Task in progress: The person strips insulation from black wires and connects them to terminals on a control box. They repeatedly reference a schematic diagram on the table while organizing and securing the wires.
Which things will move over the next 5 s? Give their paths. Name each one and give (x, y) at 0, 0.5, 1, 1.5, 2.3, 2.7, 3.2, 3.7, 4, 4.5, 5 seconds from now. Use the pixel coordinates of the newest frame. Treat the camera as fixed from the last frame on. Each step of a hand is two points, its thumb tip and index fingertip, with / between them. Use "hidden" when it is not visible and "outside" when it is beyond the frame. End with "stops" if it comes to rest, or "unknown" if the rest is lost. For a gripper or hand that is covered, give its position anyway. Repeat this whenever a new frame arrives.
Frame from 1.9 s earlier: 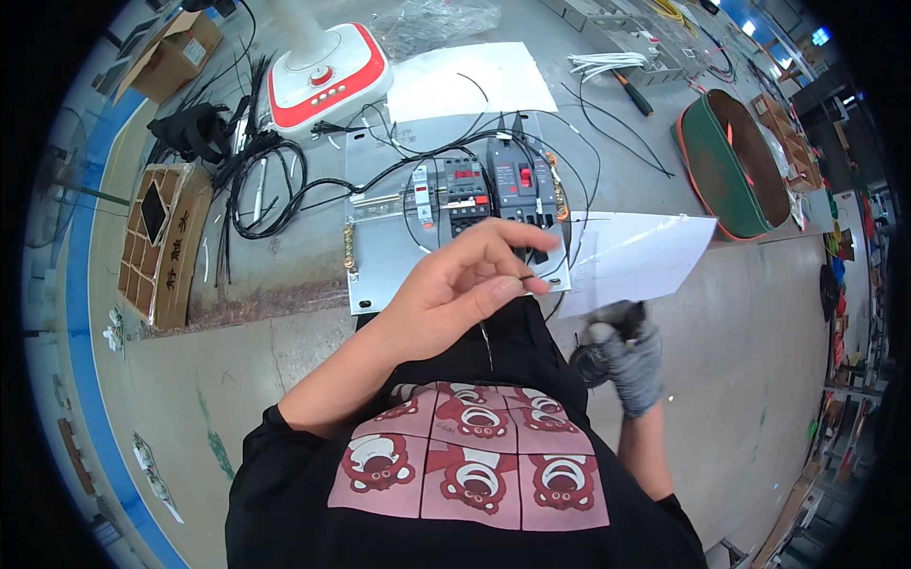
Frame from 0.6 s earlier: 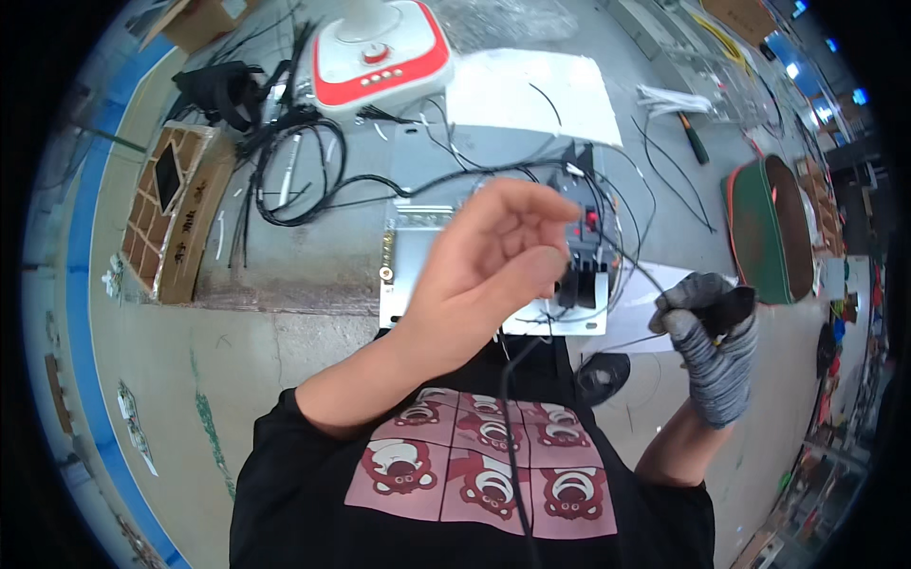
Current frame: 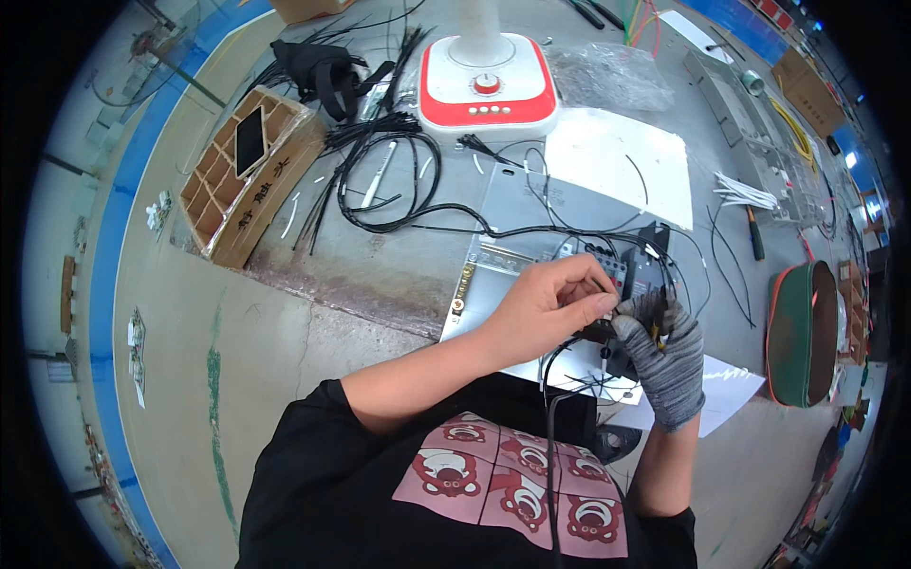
yellow-handled pliers: (659, 321) (686, 322) (695, 315) (712, 318) (711, 317) (705, 314) (709, 322) (703, 321) (693, 317) (647, 315) (669, 332)
white marker sleeve: hidden hidden hidden hidden (300, 199) (352, 180) (427, 160) (408, 151) (443, 163) (563, 252) (592, 283)
long black wire: (619, 309) (636, 301) hidden hidden hidden hidden hidden hidden hidden (589, 288) (606, 313)
left hand: (607, 301)/(605, 299) (477, 171)/(466, 172) (465, 172)/(459, 167) (339, 165)/(337, 162) (295, 214)/(289, 210) (360, 180)/(357, 174) (423, 166)/(420, 168) (406, 157)/(414, 150) (447, 170)/(448, 165) (571, 263)/(572, 250) (582, 291)/(592, 284)
right hand: (621, 322)/(625, 312) (640, 318)/(644, 307) (648, 311)/(659, 299) (668, 316)/(677, 307) (670, 311)/(676, 305) (660, 311)/(666, 302) (664, 318)/(670, 310) (655, 320)/(663, 308) (645, 313)/(653, 302) (599, 314)/(613, 283) (620, 329)/(627, 311)

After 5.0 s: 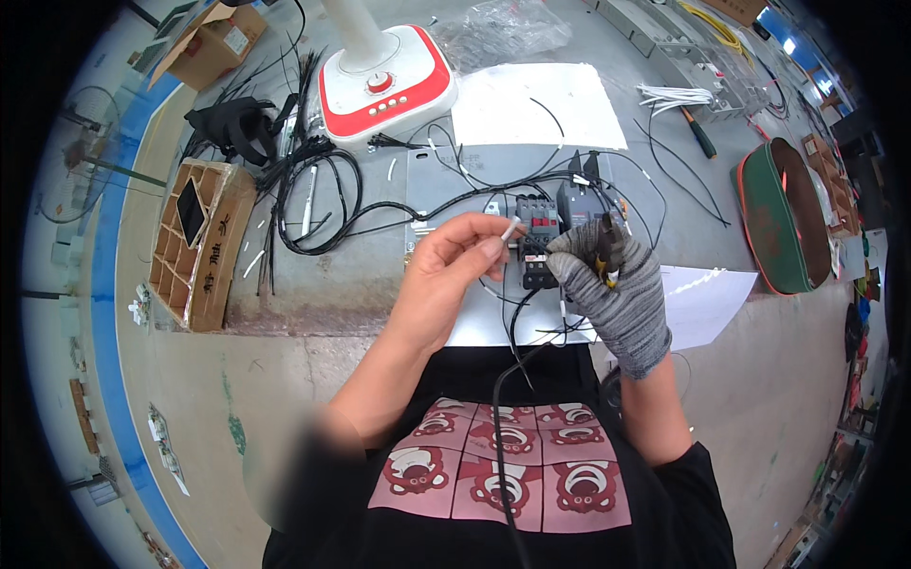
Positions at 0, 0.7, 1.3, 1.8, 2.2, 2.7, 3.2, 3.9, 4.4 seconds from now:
yellow-handled pliers: (609, 253) (610, 274) (594, 299) (580, 284) (603, 278) (612, 273) (624, 274) (616, 291) (603, 307)
white marker sleeve: (508, 230) (498, 252) (516, 284) (513, 273) (502, 254) (537, 267) (487, 236) stops
long black wire: (534, 255) (541, 267) (546, 301) (530, 289) (530, 269) (527, 258) (527, 261) (520, 273) (518, 275)
left hand: (499, 241)/(511, 232) (500, 254)/(503, 255) (525, 295)/(530, 290) (513, 272)/(521, 273) (506, 260)/(510, 254) (538, 270)/(540, 259) (493, 243)/(508, 242) (490, 244)/(499, 252) (494, 248)/(499, 253)
right hand: (553, 266)/(557, 246) (558, 289)/(563, 261) (545, 310)/(551, 274) (532, 301)/(535, 272) (548, 291)/(550, 283) (550, 294)/(560, 264) (558, 290)/(566, 276) (549, 306)/(563, 292) (545, 311)/(562, 297)

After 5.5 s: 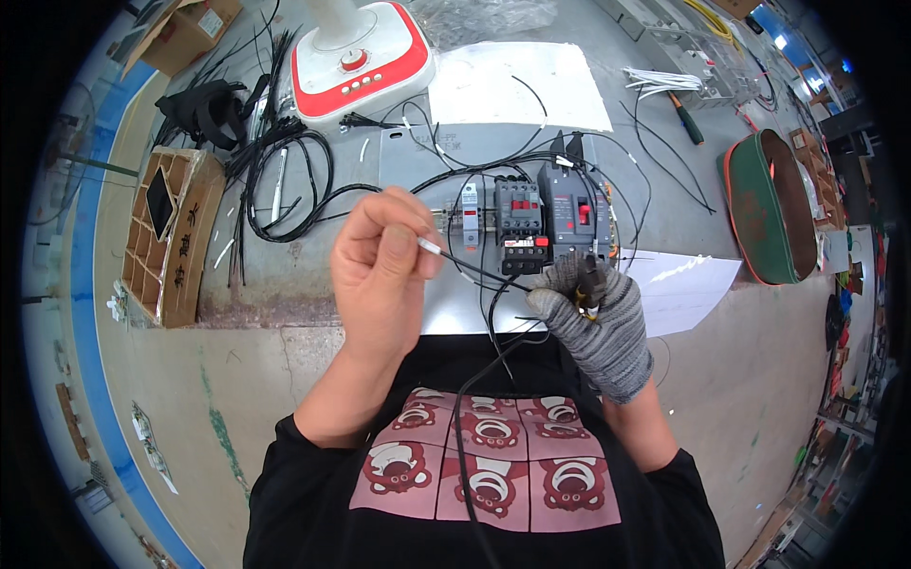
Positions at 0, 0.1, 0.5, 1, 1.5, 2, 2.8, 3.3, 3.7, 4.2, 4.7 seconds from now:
yellow-handled pliers: (588, 290) (589, 290) (584, 278) (683, 295) (638, 474) (705, 177) (686, 207) stops
white marker sleeve: (428, 246) (471, 263) (495, 267) (450, 236) (480, 241) (498, 284) (489, 172) (500, 187) (551, 152) (607, 116) (563, 121)
long black wire: (477, 270) (493, 275) (451, 244) (473, 246) (504, 250) (522, 292) (504, 178) (510, 187) (622, 123) (612, 95) (554, 109)
left hand: (413, 228)/(419, 235) (456, 250)/(457, 250) (485, 257)/(483, 256) (430, 220)/(444, 223) (452, 226)/(476, 226) (479, 270)/(501, 272) (497, 172)/(499, 170) (507, 193)/(508, 183) (473, 192)/(517, 173) (512, 344)/(579, 338) (441, 176)/(433, 171)
right hand: (530, 302)/(539, 281) (526, 304)/(536, 293) (521, 297)/(527, 282) (623, 281)/(621, 263) (551, 518)/(532, 479) (689, 189)/(694, 176) (527, 199)/(525, 183) (534, 199)/(532, 192) (618, 137)/(607, 140) (603, 137)/(591, 141) (561, 138)/(552, 140)

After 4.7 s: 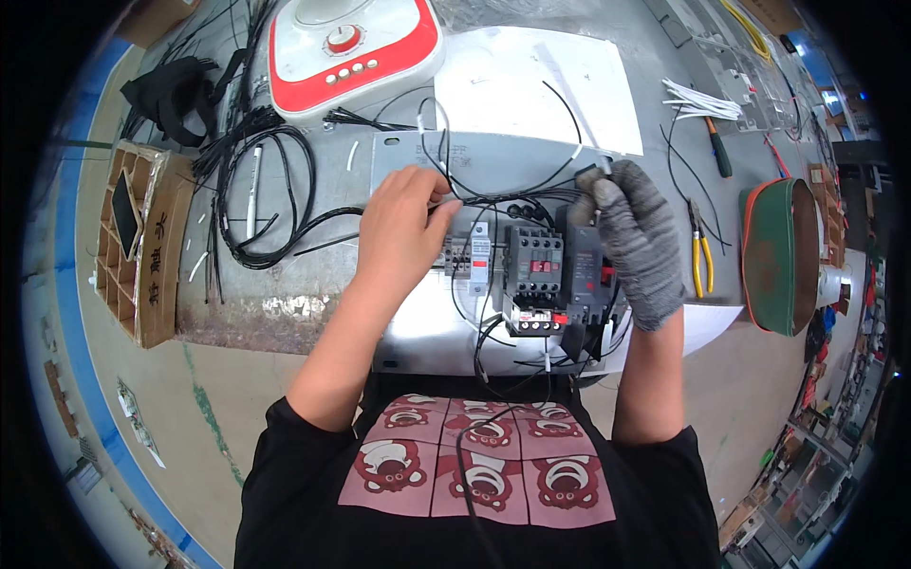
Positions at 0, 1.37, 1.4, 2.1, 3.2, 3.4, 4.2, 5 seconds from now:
white marker sleeve: (605, 165) (660, 230) (656, 229) (632, 221) hidden hidden (615, 250) (550, 283)
long black wire: (596, 148) (661, 204) (656, 203) (648, 192) (641, 519) outside (603, 220) (545, 264)
black wire with white sleeve: (443, 169) (583, 128) (584, 127) (567, 215) (472, 179) (487, 183) (526, 238) (539, 175)
left hand: (446, 203)/(437, 196) (554, 110)/(541, 104) (550, 109)/(538, 104) (565, 248)/(575, 231) (492, 201)/(490, 191) (495, 207)/(492, 195) (541, 266)/(534, 264) (570, 256)/(584, 226)
right hand: (599, 188)/(586, 184) (642, 241)/(621, 226) (635, 242)/(614, 227) (587, 252)/(574, 243) outside outside (624, 301)/(600, 276) (629, 338)/(596, 291)

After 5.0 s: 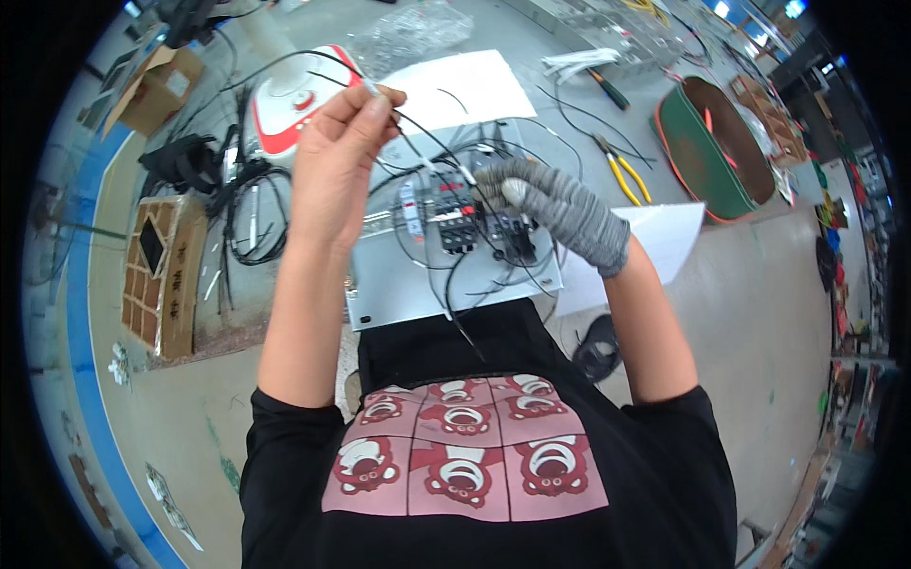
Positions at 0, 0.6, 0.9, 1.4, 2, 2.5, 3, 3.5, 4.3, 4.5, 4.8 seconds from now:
long black wire: (420, 154) (422, 131) (394, 118) (415, 132) (386, 176) (344, 202) (373, 198) (540, 251) (541, 230) (519, 244) (512, 237)
black wire with white sleeve: (373, 88) (439, 144) (423, 128) (432, 138) (355, 157) (289, 165) (299, 179) (528, 263) (499, 220) (483, 228) (468, 227)
left hand: (386, 103)/(398, 97) (441, 150)/(450, 148) (374, 102)/(415, 104) (407, 115)/(449, 130) (305, 106)/(304, 105) (201, 103)/(203, 112) (123, 115)/(123, 131) (525, 270)/(537, 245) (524, 251)/(516, 250) (511, 248)/(503, 250) (490, 252)/(480, 256)
right hand: (505, 184)/(479, 175) (460, 177)/(453, 166) (458, 182)/(447, 189) (458, 178)/(438, 180) (469, 238)/(447, 230) (474, 257)/(463, 242) (502, 261)/(485, 257) (541, 263)/(533, 258) (588, 194)/(591, 182) (611, 173)/(627, 160) (620, 166)/(628, 155)

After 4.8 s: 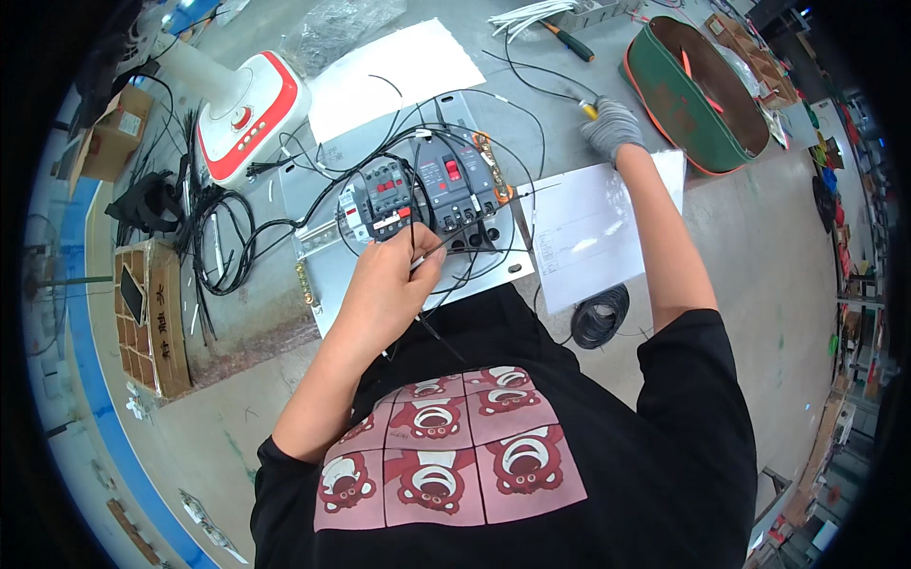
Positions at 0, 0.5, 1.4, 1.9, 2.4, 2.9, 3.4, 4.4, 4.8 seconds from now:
yellow-handled pliers: (591, 112) (605, 284) (517, 312) (586, 326) (595, 119) (578, 115) stops
long black wire: (463, 230) (450, 235) (453, 251) (539, 270) hidden hidden hidden hidden hidden
black wire with white sleeve: (411, 228) (405, 239) (409, 255) (531, 222) (286, 282) (245, 137) (278, 131) stops
left hand: (440, 253)/(431, 257) (433, 257)/(426, 259) (443, 273)/(432, 274) (514, 288)/(504, 277) (338, 265)/(367, 284) (247, 168)/(266, 188) (274, 159)/(286, 182) stops
right hand: (591, 122)/(598, 110) (605, 278)/(598, 275) (496, 312)/(497, 327) (576, 319)/(575, 333) (587, 132)/(603, 117) (580, 124)/(585, 109) stops

